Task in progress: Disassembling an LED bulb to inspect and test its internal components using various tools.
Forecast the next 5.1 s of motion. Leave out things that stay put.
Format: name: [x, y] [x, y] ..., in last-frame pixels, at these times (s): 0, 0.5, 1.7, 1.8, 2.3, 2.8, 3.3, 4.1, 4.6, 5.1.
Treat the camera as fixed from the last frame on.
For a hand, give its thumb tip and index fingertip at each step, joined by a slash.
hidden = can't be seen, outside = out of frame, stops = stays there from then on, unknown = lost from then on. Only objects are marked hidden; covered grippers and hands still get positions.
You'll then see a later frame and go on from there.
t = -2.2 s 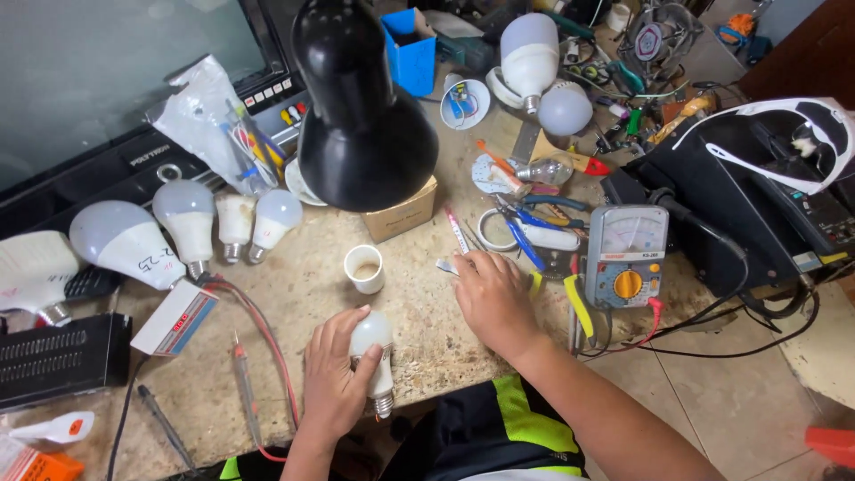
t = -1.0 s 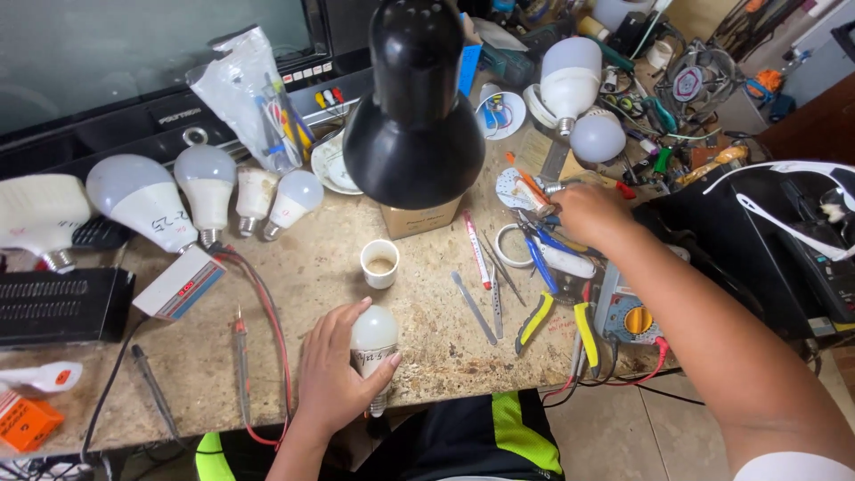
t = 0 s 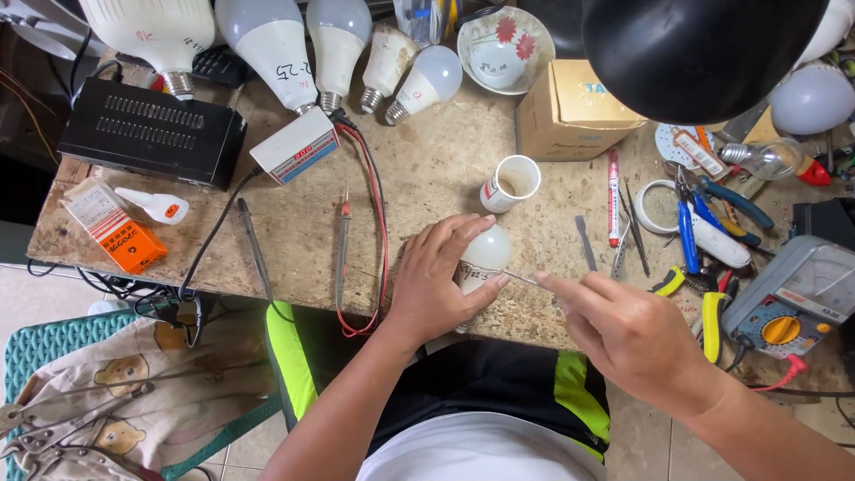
thin screwdriver with translucent reddish handle: [534, 281] [520, 277] [500, 280] [500, 279] [501, 275] [489, 267] [491, 268] [493, 281] [494, 283] [491, 276]
left hand: [503, 281]/[489, 222] [497, 282]/[489, 219] [497, 283]/[490, 220] [499, 281]/[490, 219] [498, 281]/[488, 219] [491, 280]/[488, 219] [494, 281]/[491, 218] [488, 287]/[491, 219] stops
right hand: [566, 309]/[540, 275] [555, 294]/[530, 282] [558, 323]/[512, 277] [526, 324]/[513, 274] [566, 305]/[536, 286] [519, 248]/[518, 263] [535, 260]/[520, 275] [514, 315]/[500, 283] [526, 311]/[502, 283] [532, 300]/[506, 279]

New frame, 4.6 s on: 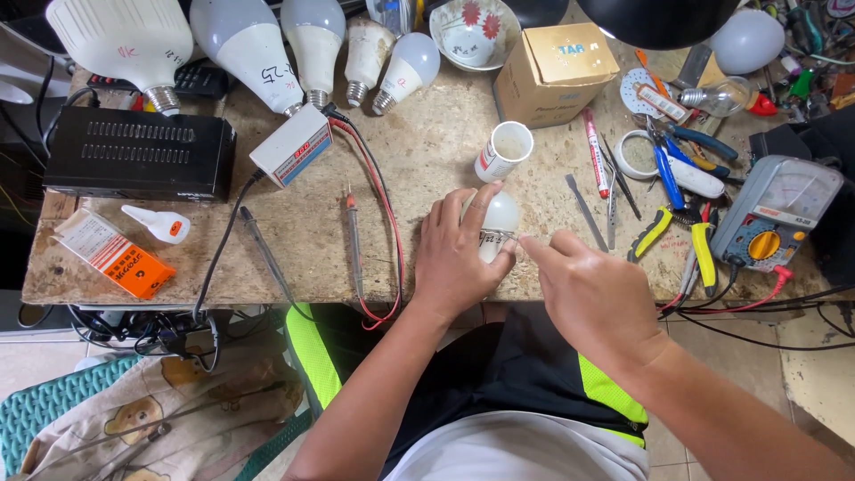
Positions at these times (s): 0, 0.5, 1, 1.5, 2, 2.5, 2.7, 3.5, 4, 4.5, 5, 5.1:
white LED bulb body with handwriting: [492, 246] [489, 245] [489, 244] [494, 245] [495, 245] [492, 243] [495, 240] [502, 241] [528, 261] [478, 212] [464, 197] [468, 199]
frosted bulb dome: [498, 212] [495, 213] [495, 212] [501, 211] [503, 211] [497, 209] [505, 208] [527, 218] [561, 241] [514, 217] [484, 229] [486, 233]
thin screwdriver with translucent reddish handle: [517, 239] [512, 234] [511, 230] [507, 232] [509, 232] [557, 201] [572, 192] [584, 193] [584, 193] [584, 193] [568, 187] [564, 188]
left hand: [506, 251]/[496, 183] [502, 251]/[490, 183] [504, 246]/[492, 181] [512, 248]/[498, 182] [512, 244]/[502, 181] [513, 247]/[478, 180] [513, 245]/[490, 182] [501, 232]/[502, 192] [571, 290]/[519, 210] [498, 225]/[482, 197] [461, 178]/[472, 171] [464, 180]/[474, 170]
right hand: [550, 262]/[521, 242] [553, 251]/[522, 239] [556, 251]/[545, 252] [551, 233]/[542, 240] [549, 258]/[530, 240] [598, 247]/[568, 227] [587, 208]/[575, 191] [510, 222]/[501, 201] [598, 208]/[537, 216] [538, 216]/[529, 197] [574, 211]/[570, 196] [571, 214]/[564, 200]

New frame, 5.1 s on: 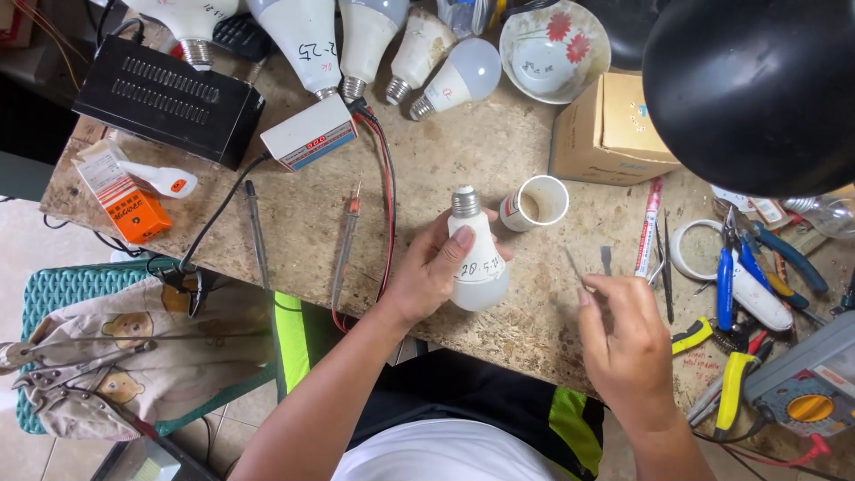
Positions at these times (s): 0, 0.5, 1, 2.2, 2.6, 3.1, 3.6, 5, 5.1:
white LED bulb body with handwriting: [473, 249] [483, 253] [463, 241] [461, 320] [467, 326] [475, 299] [473, 286] stops
frosted bulb dome: [480, 291] [482, 294] [498, 254] [477, 275] [482, 281] [490, 264] [491, 256] [498, 259] [499, 258]
thin screwdriver with translucent reddish handle: [581, 278] [541, 278] [605, 293] [605, 293] [564, 299] [554, 336] [529, 308] [523, 297] [521, 295]
flat metal pry tool: [607, 261] [607, 261] [609, 261] [595, 262] [624, 309] stops
left hand: [472, 231]/[495, 214] [482, 239]/[498, 208] [467, 248]/[447, 213] [487, 338]/[459, 317] [494, 346]/[470, 291] [502, 298]/[493, 233] [498, 289]/[497, 224] [506, 287]/[512, 228] [503, 288]/[514, 232]
right hand: [587, 298]/[585, 278] [567, 303]/[542, 275] [607, 277]/[619, 267] [584, 266]/[578, 250] [555, 297]/[555, 288] [542, 333]/[528, 305] [525, 305]/[505, 282] [540, 309]/[507, 280] [541, 307]/[508, 276]

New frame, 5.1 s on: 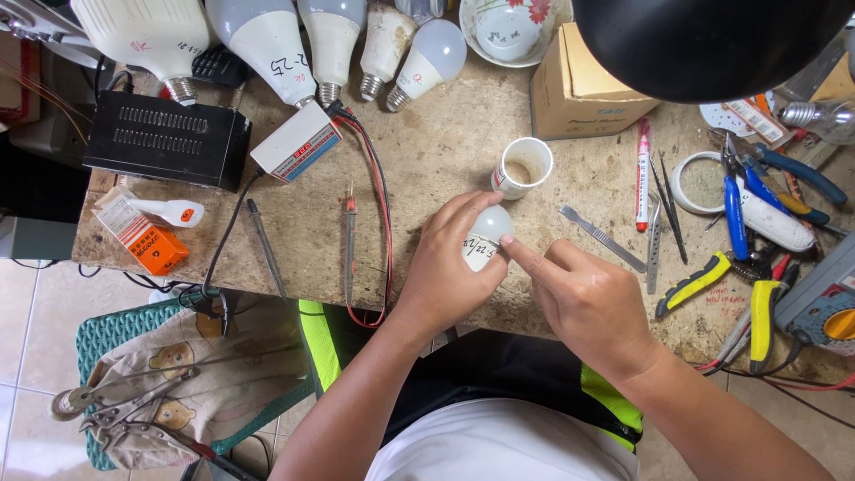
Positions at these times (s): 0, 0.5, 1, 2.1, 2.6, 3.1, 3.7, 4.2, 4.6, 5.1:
white LED bulb body with handwriting: [477, 254] [485, 251] [478, 249] [479, 262] [479, 262] [481, 262] [505, 289] [498, 277] [501, 279] [490, 278]
frosted bulb dome: [492, 224] [496, 223] [490, 220] [493, 228] [495, 230] [494, 232] [535, 271] [535, 268] [537, 268] [541, 262]
thin screwdriver with translucent reddish handle: [498, 243] hidden hidden [494, 253] hidden hidden [632, 263] stops
left hand: [501, 253]/[502, 197] [500, 247]/[491, 194] [495, 247]/[487, 194] [498, 265]/[499, 202] [501, 270]/[504, 204] [501, 271]/[508, 206] [522, 318]/[541, 238] [501, 308]/[507, 241] [506, 309]/[513, 241] [509, 319]/[508, 237]
right hand: [541, 265]/[504, 240] [540, 262]/[508, 239] [543, 262]/[503, 239] [534, 251]/[501, 240] [539, 252]/[505, 246] [540, 258]/[506, 246] [533, 318]/[534, 233] [515, 313]/[517, 246] [519, 316]/[520, 251] [527, 308]/[515, 245]

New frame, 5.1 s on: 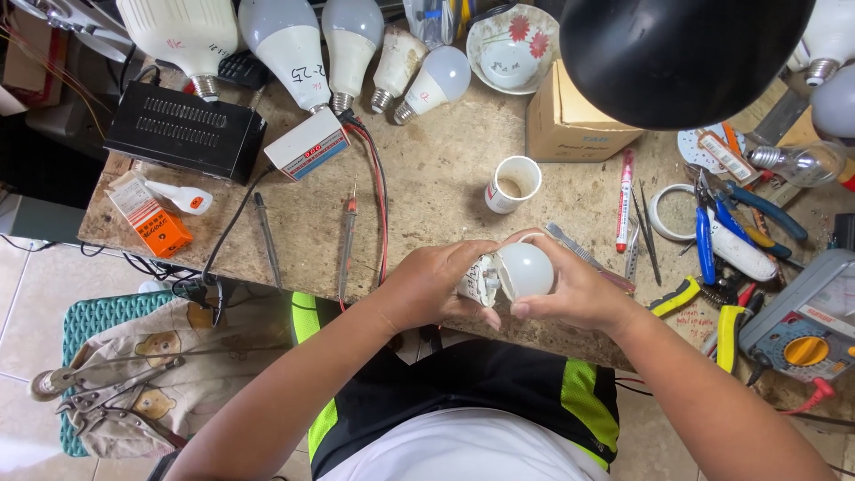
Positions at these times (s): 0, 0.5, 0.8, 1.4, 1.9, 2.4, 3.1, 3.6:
white LED bulb body with handwriting: [478, 281] [478, 272] [459, 263] [447, 247] [445, 240] [435, 235] [434, 228] [433, 227]
frosted bulb dome: [526, 271] [544, 262] [560, 260] [593, 199] [600, 196] stops
left hand: [492, 320]/[498, 243] [496, 320]/[493, 235] [482, 306]/[459, 221] [469, 268]/[427, 206] [482, 269]/[421, 199] [473, 254]/[422, 204] [471, 252]/[418, 198] [467, 250]/[417, 196]
right hand: [510, 311]/[504, 254] [574, 277]/[509, 250] [615, 255]/[517, 241] [576, 241]/[622, 154] [681, 254]/[716, 240] outside [792, 272]/[818, 234] [771, 188]/[834, 125]

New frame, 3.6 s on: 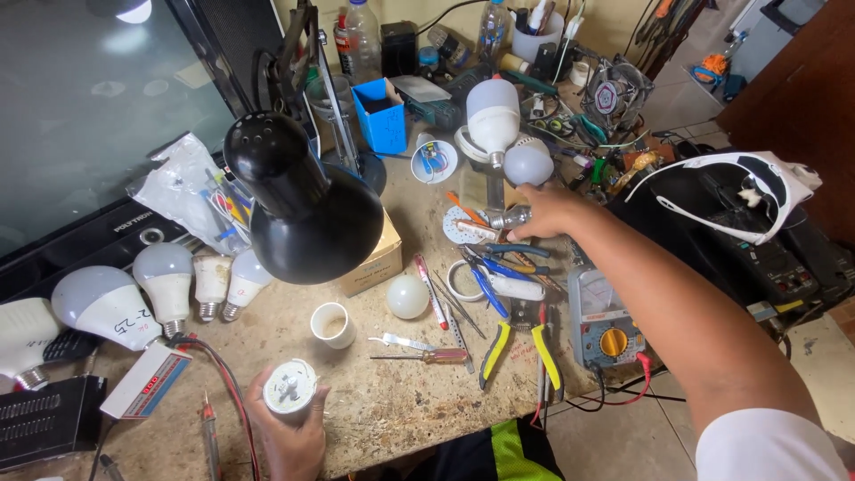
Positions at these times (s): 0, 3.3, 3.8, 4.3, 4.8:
white LED bulb body with handwriting: [290, 389] [310, 390] [318, 408] [302, 432] [331, 441]
green-handled long-nose pliers: hidden hidden [515, 326] [345, 404] [275, 429]
left hand: [328, 393]/[267, 370] [346, 394]/[289, 366] [356, 423]/[303, 385] [345, 443]/[283, 416] [367, 450]/[321, 412]

